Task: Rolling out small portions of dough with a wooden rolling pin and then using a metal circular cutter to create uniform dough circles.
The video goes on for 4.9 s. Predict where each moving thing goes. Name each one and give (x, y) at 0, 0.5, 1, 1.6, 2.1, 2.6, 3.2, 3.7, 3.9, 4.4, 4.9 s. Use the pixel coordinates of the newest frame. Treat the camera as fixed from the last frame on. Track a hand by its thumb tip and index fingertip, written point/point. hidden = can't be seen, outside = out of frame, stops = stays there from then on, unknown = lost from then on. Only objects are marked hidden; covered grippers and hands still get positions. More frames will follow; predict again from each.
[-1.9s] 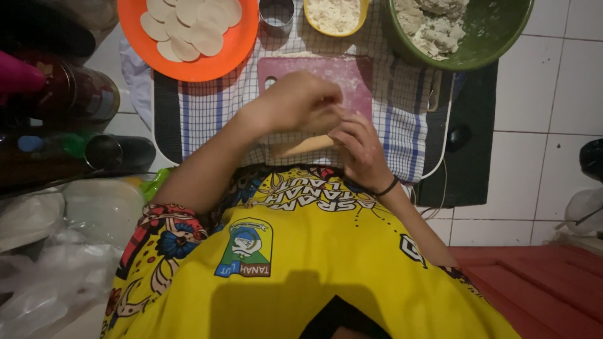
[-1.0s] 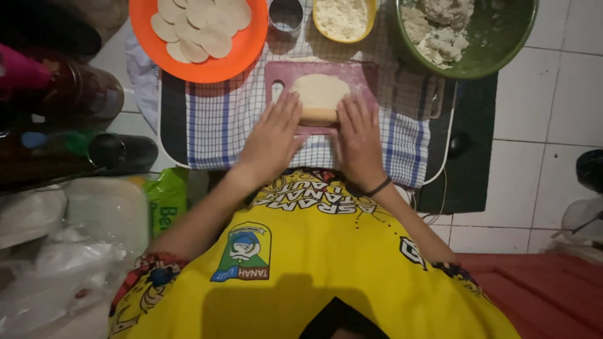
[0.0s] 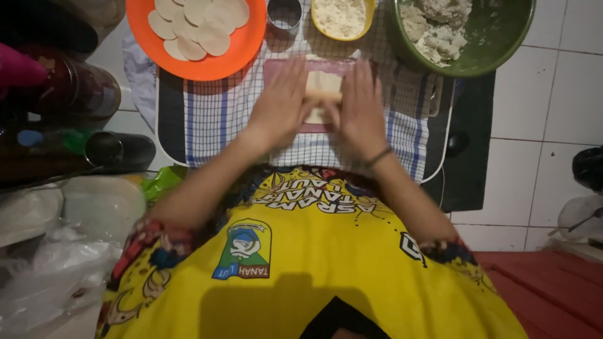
wooden rolling pin: (322, 97) (320, 112) (375, 86) (390, 68) (391, 69) (396, 77) stops
metal ring cutter: (285, 14) (285, 14) (286, 15) (307, 102) (313, 105) (316, 104) (314, 104) stops
left hand: (319, 96)/(305, 60) (315, 134)/(302, 99) (289, 47)/(281, 1) (313, 115)/(308, 84) (312, 126)/(310, 87) (316, 122)/(312, 84) (300, 121)/(310, 89) (303, 121)/(309, 89) (312, 124)/(312, 88) (305, 117)/(315, 88) (307, 124)/(313, 86)
right hand: (324, 99)/(347, 65) (332, 129)/(339, 104) (387, 117)/(390, 97) (394, 115)/(399, 95) (394, 110)/(401, 90) (310, 122)/(322, 85) (309, 128)/(315, 90) (310, 124)/(313, 99) (308, 131)/(314, 107) (308, 116)/(326, 99) (314, 110)/(335, 88)

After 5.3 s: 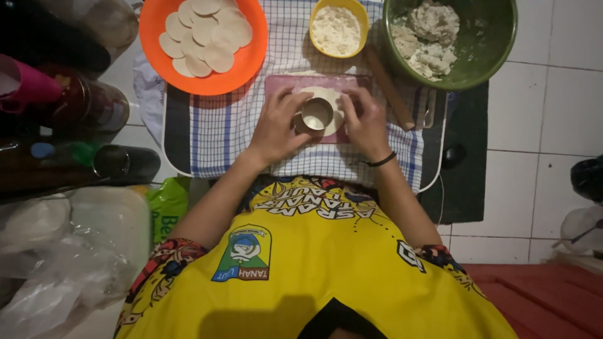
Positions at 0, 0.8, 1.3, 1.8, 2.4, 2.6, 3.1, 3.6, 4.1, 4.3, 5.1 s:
metal ring cutter: (316, 114) (287, 45) (267, 38) stops
thin dough circle: hidden (314, 112) (314, 112) (314, 112) (313, 111) (307, 115) (262, 93) (144, 45) (137, 45) (149, 40) (138, 29)
left hand: (316, 134)/(312, 94) (286, 64)/(280, 52) (313, 120)/(305, 99) (309, 117)/(305, 96) (306, 119)/(305, 98) (313, 133)/(301, 91) (261, 92)/(260, 84) (140, 40)/(136, 31) (135, 42)/(135, 29) (147, 38)/(148, 24) (202, 75)/(206, 73)
right hand: (341, 98)/(341, 93) (337, 105)/(337, 99) (321, 122)/(328, 107) (320, 119)/(325, 108) (310, 112)/(313, 90) (314, 115)/(305, 107) (274, 87)/(273, 78) (162, 43)/(164, 36) (159, 41)/(153, 35) (177, 38)/(175, 34) (246, 85)/(238, 73)

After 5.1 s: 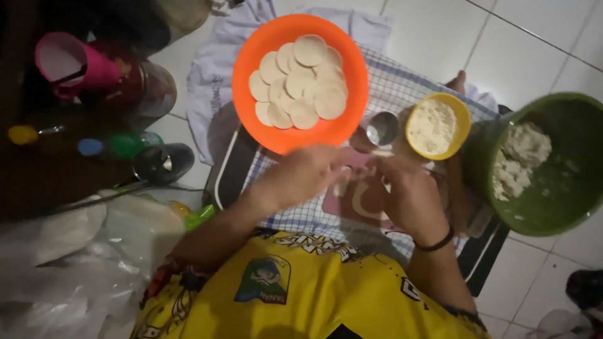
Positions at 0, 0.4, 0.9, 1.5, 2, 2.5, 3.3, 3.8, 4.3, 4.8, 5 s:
small portion of dough: (368, 199) (369, 185) (371, 183) (374, 168) (390, 176) (391, 172) (382, 180) (376, 187) (355, 170) (361, 168) (365, 169)
left hand: (349, 173)/(350, 168) (356, 219)/(376, 172) (378, 208)/(394, 195) (387, 201)/(393, 176) (405, 207)/(409, 206) (396, 195)/(403, 184) (394, 187)/(392, 176) (398, 172)/(403, 174) (393, 162)/(407, 169) (397, 169)/(410, 178) (395, 169)/(408, 178)
right hand: (372, 179)/(369, 166) (372, 223)/(394, 184) (388, 200)/(391, 191) (394, 203)/(404, 181) (409, 197)/(401, 183) (404, 184)/(408, 174) (387, 188)/(387, 184) (396, 193)/(386, 194) (369, 190)/(361, 176) (366, 196)/(364, 195) (362, 201)/(365, 193)

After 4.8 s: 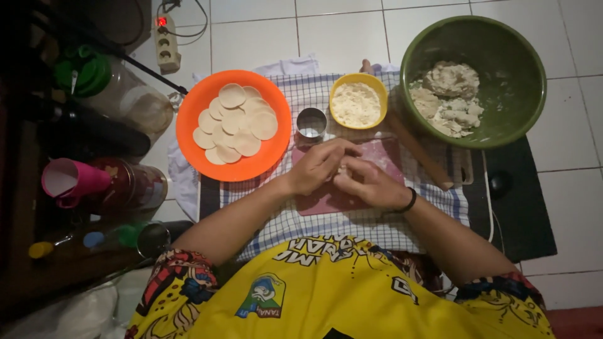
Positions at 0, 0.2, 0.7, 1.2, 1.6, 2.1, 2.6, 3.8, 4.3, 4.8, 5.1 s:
small portion of dough: (342, 170) (345, 169) (345, 177) (349, 168) (346, 168) (352, 181) (354, 170) hidden (346, 165) (353, 168) (354, 170)
right hand: (338, 182)/(338, 184) (334, 187)/(335, 180) (344, 173)/(338, 187) (344, 171)/(333, 173) (341, 174)/(332, 174) (355, 163)/(342, 184) (347, 167)/(335, 167) (351, 167)/(346, 180) (340, 172)/(328, 160) (347, 170)/(342, 177) (343, 175)/(340, 181)

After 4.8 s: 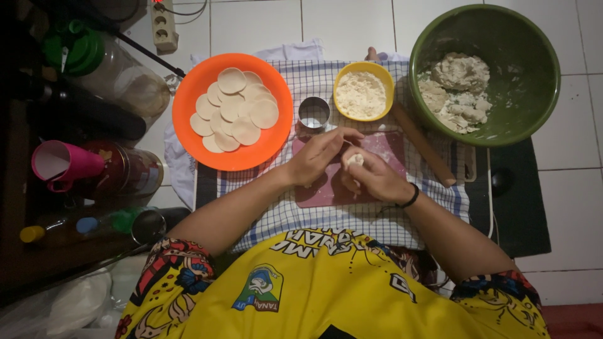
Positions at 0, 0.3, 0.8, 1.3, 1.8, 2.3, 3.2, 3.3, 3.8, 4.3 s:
small portion of dough: (355, 161) (356, 163) (360, 163) (345, 160) (345, 167) (341, 162) (349, 168) (347, 166) (348, 163) (352, 167)
right hand: (350, 163)/(344, 169) (345, 168)/(342, 174) (347, 165)/(351, 185) (346, 165)/(335, 157) (345, 164)/(336, 171) (337, 172)/(327, 155) (343, 166)/(338, 179) (343, 169)/(335, 177) (334, 176)/(331, 168) (344, 167)/(341, 182)

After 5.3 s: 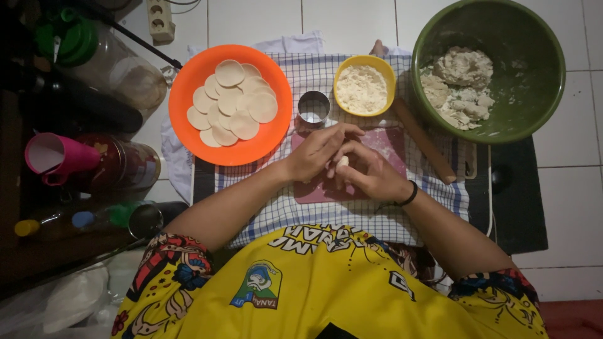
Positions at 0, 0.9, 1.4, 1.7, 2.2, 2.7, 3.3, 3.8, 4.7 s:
small portion of dough: (343, 163) (343, 158) (346, 154) (349, 152) (352, 148) stops
left hand: (338, 132)/(361, 134) (340, 132)/(363, 134) (348, 146)/(364, 140) (358, 159)/(371, 136) (360, 164)/(371, 139) (356, 161)/(358, 149) (358, 164)/(366, 142) (352, 155)/(360, 140) (356, 156)/(363, 138)
right hand: (337, 169)/(333, 162) (336, 173)/(333, 172) (338, 160)/(335, 159) (351, 143)/(342, 134) (349, 153)/(343, 124) (346, 156)/(349, 166) (350, 152)/(352, 162) (347, 151)/(353, 169) (359, 143)/(352, 166)

